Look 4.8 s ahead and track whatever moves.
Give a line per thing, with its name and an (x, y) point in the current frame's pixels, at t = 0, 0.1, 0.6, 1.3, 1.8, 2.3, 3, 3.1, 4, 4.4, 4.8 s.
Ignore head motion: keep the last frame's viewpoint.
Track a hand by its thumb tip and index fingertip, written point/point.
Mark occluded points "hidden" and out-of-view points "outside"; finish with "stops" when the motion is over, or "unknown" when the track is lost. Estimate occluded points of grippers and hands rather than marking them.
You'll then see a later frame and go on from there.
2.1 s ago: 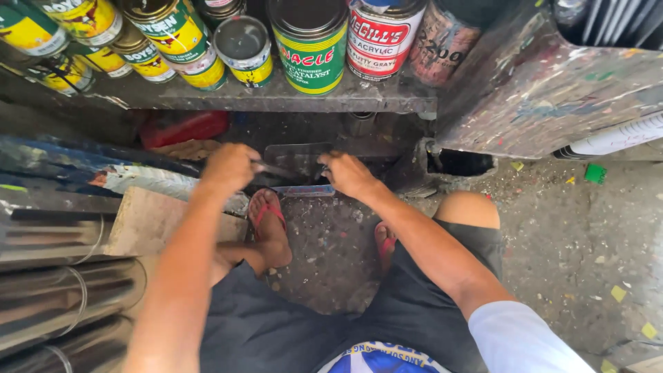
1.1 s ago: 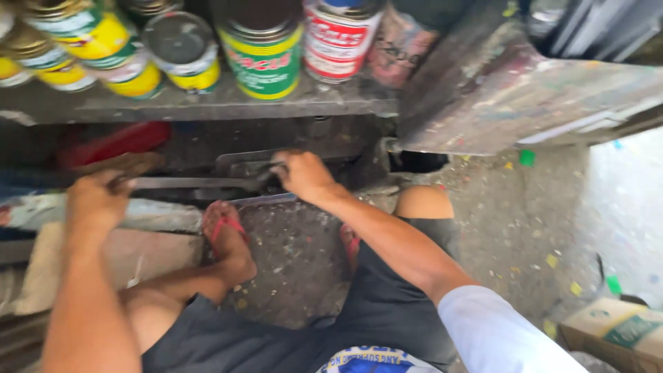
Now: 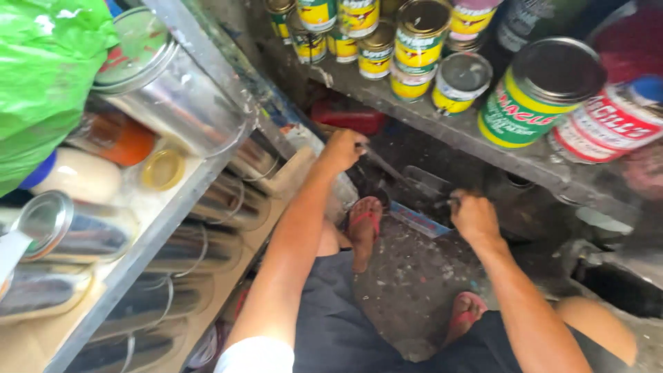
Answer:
small dark paintbrush: (443, 202) (442, 205) (441, 204) (435, 186) (430, 182) (444, 196) (455, 212) (456, 210) (448, 198) (432, 185) (432, 185)
left hand: (363, 150)/(366, 142) (361, 150)/(364, 143) (364, 152)/(365, 148) (364, 152)/(369, 142) (352, 156)/(360, 147) (356, 157)/(364, 148) (398, 175)/(402, 173) (391, 171)/(394, 169) (360, 157)/(370, 150) (364, 158)/(374, 150) (366, 158)/(375, 150)
right hand: (451, 203)/(451, 197) (451, 204)/(452, 199) (448, 204)/(449, 199) (453, 192)/(454, 186) (449, 187)/(449, 181) (453, 198)/(452, 189) (460, 210)/(464, 205) (462, 211)/(465, 205) (459, 197)/(459, 193) (446, 190)/(445, 184) (443, 189)/(442, 185)

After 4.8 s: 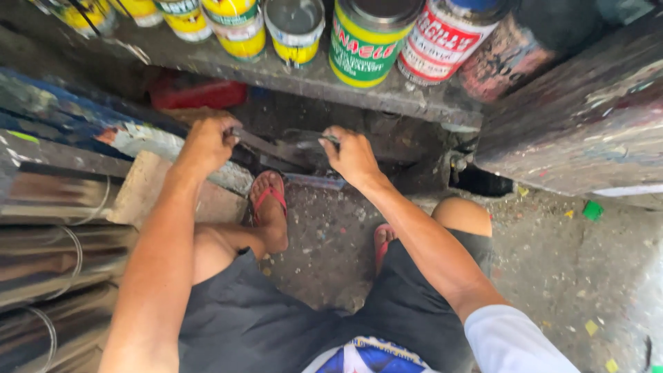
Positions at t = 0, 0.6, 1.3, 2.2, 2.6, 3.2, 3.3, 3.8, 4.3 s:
small dark paintbrush: (314, 143) (320, 145) (324, 144) (336, 160) (332, 144) (332, 157) (334, 156) (325, 151) (309, 148)
left hand: (234, 134)/(241, 122) (254, 143)/(261, 131) (235, 139)/(242, 128) (236, 132)/(243, 120) (241, 148)/(248, 134) (231, 136)/(236, 122) (229, 138)/(234, 123) (242, 138)/(247, 124) (234, 141)/(239, 127)
right hand: (325, 144)/(324, 138) (338, 143)/(335, 137) (336, 138)/(335, 131) (344, 155)/(342, 152) (335, 145)/(336, 135) (341, 160)/(341, 150) (345, 161)/(343, 152) (327, 155)/(324, 153) (319, 152)/(314, 151)

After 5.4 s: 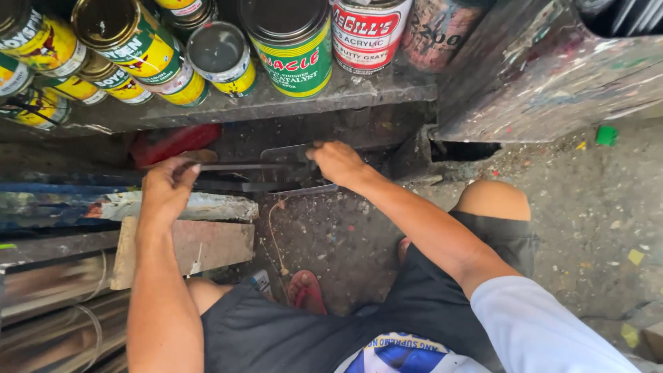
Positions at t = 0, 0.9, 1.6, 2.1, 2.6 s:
small dark paintbrush: (307, 162) hidden (301, 170) (290, 167) (279, 171)
left hand: (195, 168)/(190, 160) (211, 120)/(212, 113) (210, 171)/(212, 162) stops
right hand: (318, 163)/(314, 164) (315, 169)/(298, 166) (310, 171)/(308, 172) (298, 172)/(294, 171) (289, 174)/(286, 175)

